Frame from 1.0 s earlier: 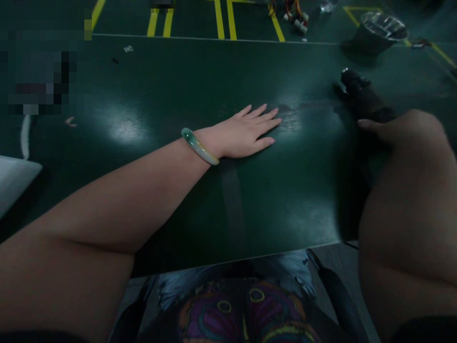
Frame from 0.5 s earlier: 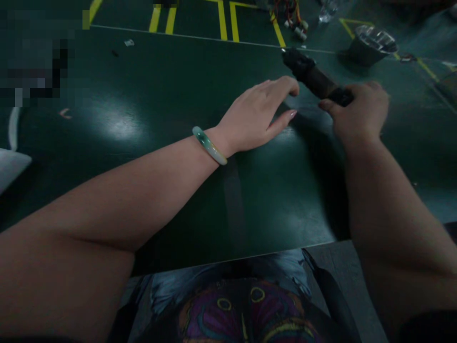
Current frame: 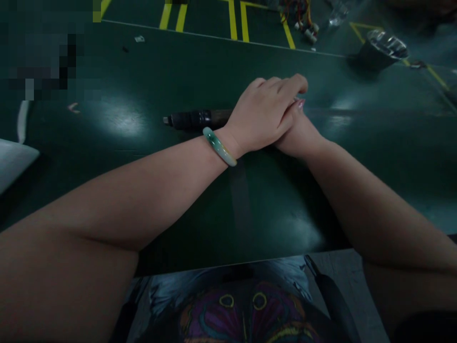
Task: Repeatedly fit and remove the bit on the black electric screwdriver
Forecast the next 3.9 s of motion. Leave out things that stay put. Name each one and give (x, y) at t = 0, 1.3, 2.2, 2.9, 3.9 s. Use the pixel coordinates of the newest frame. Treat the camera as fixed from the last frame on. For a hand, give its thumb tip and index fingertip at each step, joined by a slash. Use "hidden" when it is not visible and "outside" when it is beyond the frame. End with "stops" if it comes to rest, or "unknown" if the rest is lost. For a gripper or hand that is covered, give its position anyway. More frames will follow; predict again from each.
black corded electric screwdriver: (227, 118) (214, 123) (211, 120) (212, 121) (215, 121)
left hand: (301, 102)/(308, 93) (282, 126)/(281, 121) (281, 128)/(279, 123) (279, 127)/(279, 124) (292, 113)/(298, 110)

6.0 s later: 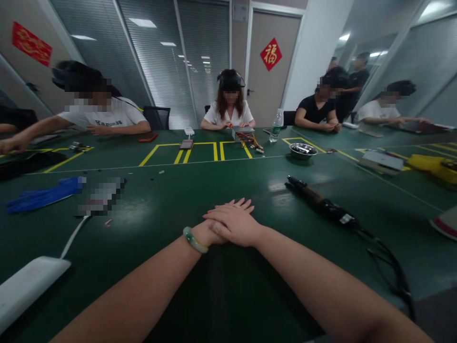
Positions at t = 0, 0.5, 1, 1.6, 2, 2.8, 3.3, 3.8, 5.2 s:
black corded electric screwdriver: (321, 203) (321, 203) (315, 199) (234, 196) (202, 222) (190, 222) (195, 223) stops

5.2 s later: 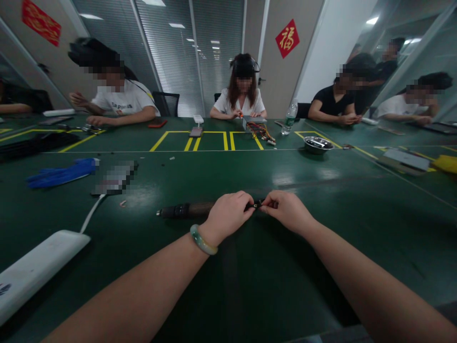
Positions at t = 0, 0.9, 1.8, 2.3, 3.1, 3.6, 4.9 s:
black corded electric screwdriver: (208, 209) (208, 209) (303, 199) (348, 194) (348, 196) (348, 196) (223, 204)
left hand: (253, 209)/(252, 205) (252, 209)/(253, 203) (261, 222)/(266, 207) (263, 226)/(266, 206) (262, 229)/(266, 204) (262, 223)/(264, 201) (259, 206)/(269, 186)

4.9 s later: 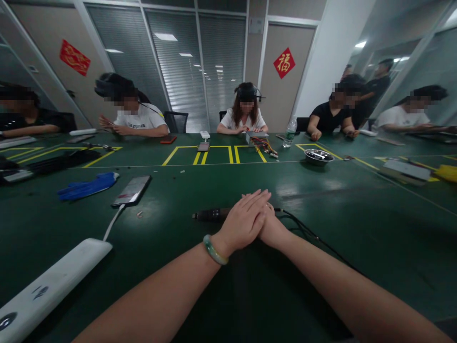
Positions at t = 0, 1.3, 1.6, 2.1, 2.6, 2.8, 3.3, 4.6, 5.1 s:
black corded electric screwdriver: (233, 213) (225, 218) stops
left hand: (266, 215)/(274, 196) (260, 221)/(262, 208) (260, 216)/(260, 212) stops
right hand: (250, 219)/(247, 197) (271, 213)/(270, 213) stops

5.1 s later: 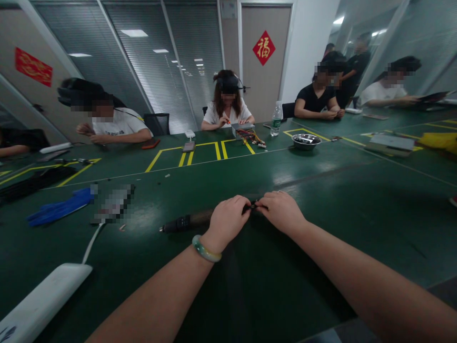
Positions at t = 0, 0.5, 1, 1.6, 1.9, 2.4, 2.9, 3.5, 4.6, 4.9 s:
black corded electric screwdriver: (207, 218) (208, 217) (207, 218) (205, 218) (205, 217) (292, 196) (352, 181) (344, 181) (350, 179) (351, 178)
left hand: (249, 210)/(250, 207) (249, 211)/(250, 207) (249, 211)/(250, 207) (249, 211)/(250, 200) (249, 212)/(252, 195) (262, 231)/(263, 207) (262, 232)/(263, 209) (265, 218)/(266, 203) (260, 228)/(263, 208) unknown
right hand: (259, 207)/(257, 206) (259, 206)/(258, 206) (257, 207)/(255, 207) (254, 204)/(251, 202) (255, 199)/(253, 198) unknown

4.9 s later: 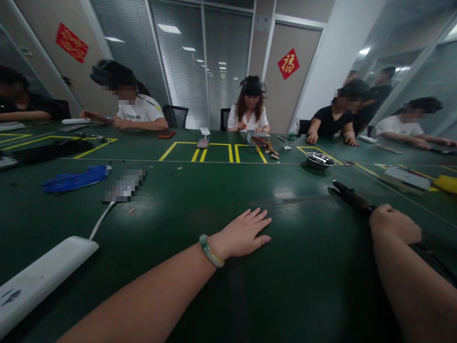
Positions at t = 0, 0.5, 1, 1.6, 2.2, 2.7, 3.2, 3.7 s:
black corded electric screwdriver: (364, 207) (358, 208) (259, 206) (235, 212) (229, 212) (230, 214) (226, 214) (222, 213)
right hand: (388, 208)/(391, 220) (383, 207)/(385, 218) (272, 199)/(273, 209) (287, 223)/(288, 219) (279, 215)/(280, 214) (272, 220)/(272, 220) (271, 221)/(271, 220) (268, 221)/(269, 221)

